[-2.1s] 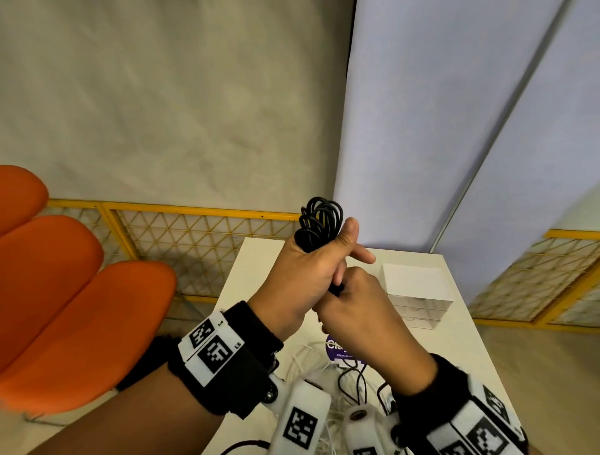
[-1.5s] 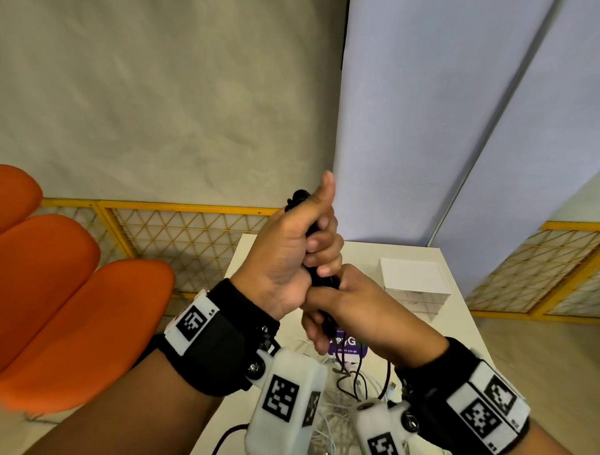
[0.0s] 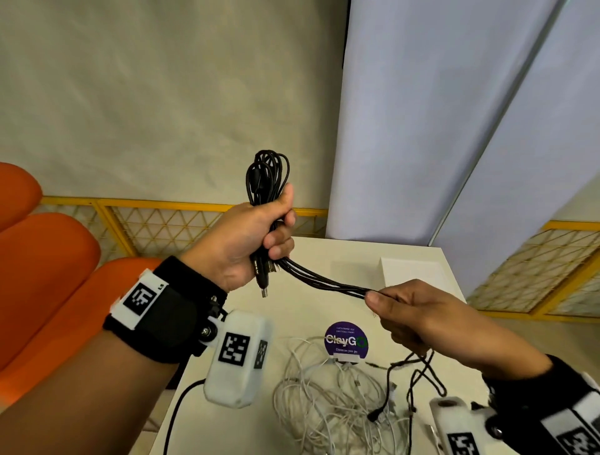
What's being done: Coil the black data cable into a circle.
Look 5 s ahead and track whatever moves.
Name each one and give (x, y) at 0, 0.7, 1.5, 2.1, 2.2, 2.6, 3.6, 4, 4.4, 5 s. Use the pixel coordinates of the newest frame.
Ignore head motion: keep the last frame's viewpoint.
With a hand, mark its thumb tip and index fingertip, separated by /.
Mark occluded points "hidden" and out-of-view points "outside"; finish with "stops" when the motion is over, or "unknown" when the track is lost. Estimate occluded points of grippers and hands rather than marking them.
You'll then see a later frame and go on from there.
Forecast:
black data cable bundle: (265, 216) (310, 266) (316, 333) (300, 357) (297, 354) (310, 340) (318, 325) (313, 327) (321, 309) (326, 300)
left hand: (296, 185)/(292, 222) (350, 298)/(318, 301) (323, 369)/(299, 372) (332, 352)/(305, 351) (326, 356)/(298, 354) (323, 386)/(315, 374) (313, 357)/(296, 354) (307, 356)/(293, 361) (342, 346)/(316, 339) (350, 334)/(313, 324)
right hand: (365, 298)/(410, 319) (430, 278)/(483, 286) (424, 248)/(449, 284) (307, 342)/(301, 321) (313, 338)/(310, 323) (328, 325)/(333, 323) (329, 340)/(337, 335) (326, 331)/(339, 326) (332, 319)/(341, 307) (337, 312)/(352, 301)

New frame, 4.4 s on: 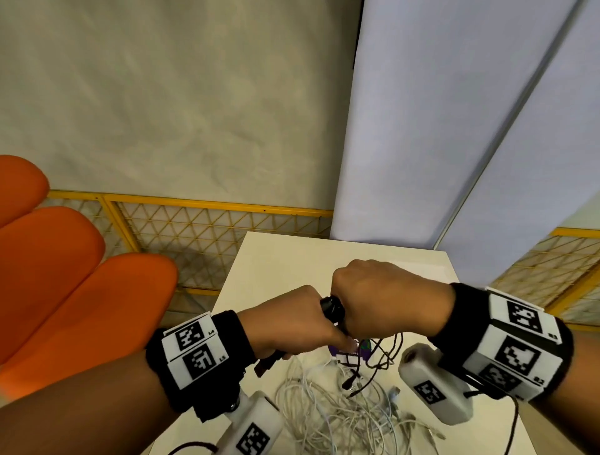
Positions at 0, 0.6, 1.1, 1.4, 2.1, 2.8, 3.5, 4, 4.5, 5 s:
black data cable bundle: (330, 311) (335, 301) (271, 265) (264, 256) (300, 234) (316, 224) (335, 228) (339, 217) (322, 207) (319, 213)
left hand: (350, 348)/(324, 340) (358, 336)/(322, 325) (303, 254)/(273, 273) (289, 223)/(269, 247) (324, 197)/(302, 224) (339, 222)/(330, 224) (363, 195)/(354, 238) (380, 191)/(368, 230) (345, 162)/(339, 188) (352, 187)/(336, 205)
right hand: (340, 320)/(351, 309) (346, 313)/(361, 303) (371, 238)/(428, 241) (403, 221)/(456, 243) (386, 293)/(369, 347) (363, 198)/(376, 246) (355, 200)/(343, 245) (347, 203)/(338, 219) (347, 223)/(339, 255) (329, 238)/(337, 268)

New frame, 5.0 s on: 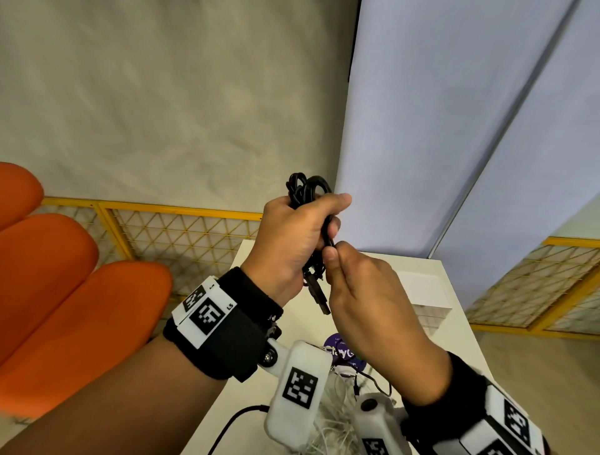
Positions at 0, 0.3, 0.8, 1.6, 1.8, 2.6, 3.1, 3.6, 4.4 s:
black data cable bundle: (314, 225) (310, 229) (327, 237) (320, 266) (328, 242) (277, 214) (300, 223) (297, 228) (323, 313)
left hand: (346, 200)/(330, 218) (339, 177)/(316, 208) (367, 209)/(337, 228) (361, 197)/(321, 230) (370, 228)/(358, 249) (290, 167)/(292, 200) (335, 201)/(330, 234) (339, 249)/(330, 269) (335, 363)/(314, 348)
right hand: (323, 250)/(332, 281) (325, 258)/(332, 275) (313, 285)/(320, 288) (302, 319)/(326, 321) (315, 312)/(340, 313) (316, 316)/(362, 329) (308, 300)/(337, 331) (348, 308)/(395, 319) (377, 289)/(415, 308)

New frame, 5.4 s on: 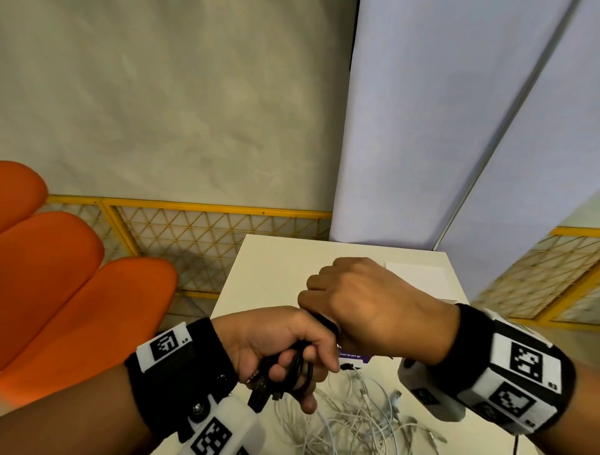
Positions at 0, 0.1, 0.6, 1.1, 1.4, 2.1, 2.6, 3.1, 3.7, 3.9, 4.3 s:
black data cable bundle: (295, 355) (296, 355) (311, 345) (332, 339) (326, 339) (321, 313) (291, 280) (295, 259) (315, 255) (312, 257) (308, 253)
left hand: (338, 366)/(304, 350) (336, 377)/(300, 358) (343, 384)/(315, 376) (350, 388)/(311, 384) (332, 382)/(306, 378) (349, 343)/(313, 340) (321, 303)/(289, 304) (331, 234)/(307, 274) (365, 263)/(347, 255) (362, 263)/(337, 268) (351, 254)/(335, 264)
right hand: (313, 330)/(324, 319) (317, 326)/(329, 322) (327, 325)/(339, 325) (346, 353)/(347, 343) (339, 343)/(342, 341) (349, 326)/(336, 298) (347, 289)/(351, 290) (338, 217)/(358, 248) (359, 216)/(359, 244) (354, 218)/(352, 242) (344, 213)/(322, 237)

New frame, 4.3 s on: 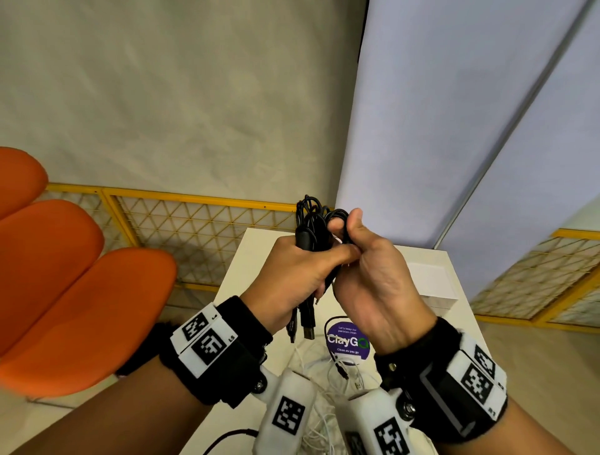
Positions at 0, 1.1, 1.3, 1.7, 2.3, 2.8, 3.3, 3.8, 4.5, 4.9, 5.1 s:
black data cable bundle: (313, 249) (329, 252) (330, 248) (335, 246) (318, 226) (271, 202) (293, 251) (294, 305) (293, 318) (307, 336) (308, 340)
left hand: (357, 250)/(340, 260) (360, 281)/(348, 285) (353, 293)/(346, 297) (375, 288)/(372, 300) (350, 250)/(347, 267) (314, 198)/(305, 221) (322, 273)/(320, 286) (323, 342)/(283, 343) (325, 341)/(289, 339) (337, 363)/(304, 359) (346, 365)/(309, 365)
right hand: (351, 208)/(327, 232) (302, 240)/(294, 246) (302, 249)/(290, 239) (294, 217)/(306, 233) (314, 197)/(288, 223) (341, 282)/(354, 316) (387, 272)/(403, 302) (383, 264)/(408, 288) (370, 314)/(392, 345) (377, 333)/(395, 359) (376, 329)/(382, 347)

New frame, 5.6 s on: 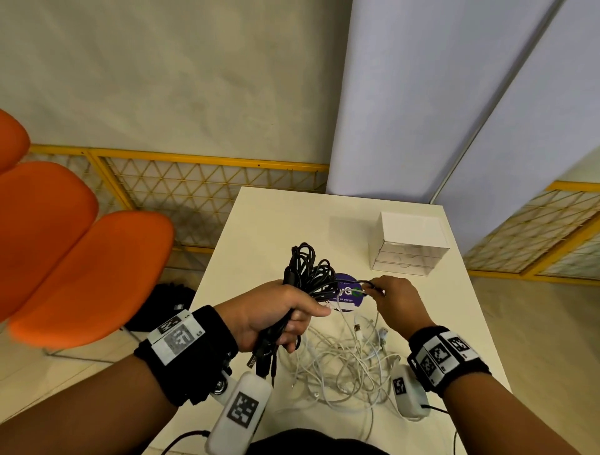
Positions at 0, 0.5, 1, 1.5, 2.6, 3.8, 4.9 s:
black data cable bundle: (295, 291) (304, 289) (339, 282) (356, 285) (338, 273) (323, 239) (336, 212)
left hand: (329, 314)/(294, 313) (338, 311)/(307, 306) (373, 309)/(344, 301) (393, 312)/(369, 299) (359, 307)/(336, 289) (356, 256)/(328, 257) (354, 194)/(356, 208)
right hand: (368, 286)/(366, 294) (397, 273)/(383, 252) (373, 305)/(328, 229) (371, 269)/(361, 255) (351, 263)/(335, 251) (374, 231)/(371, 209) (355, 194)/(357, 213)

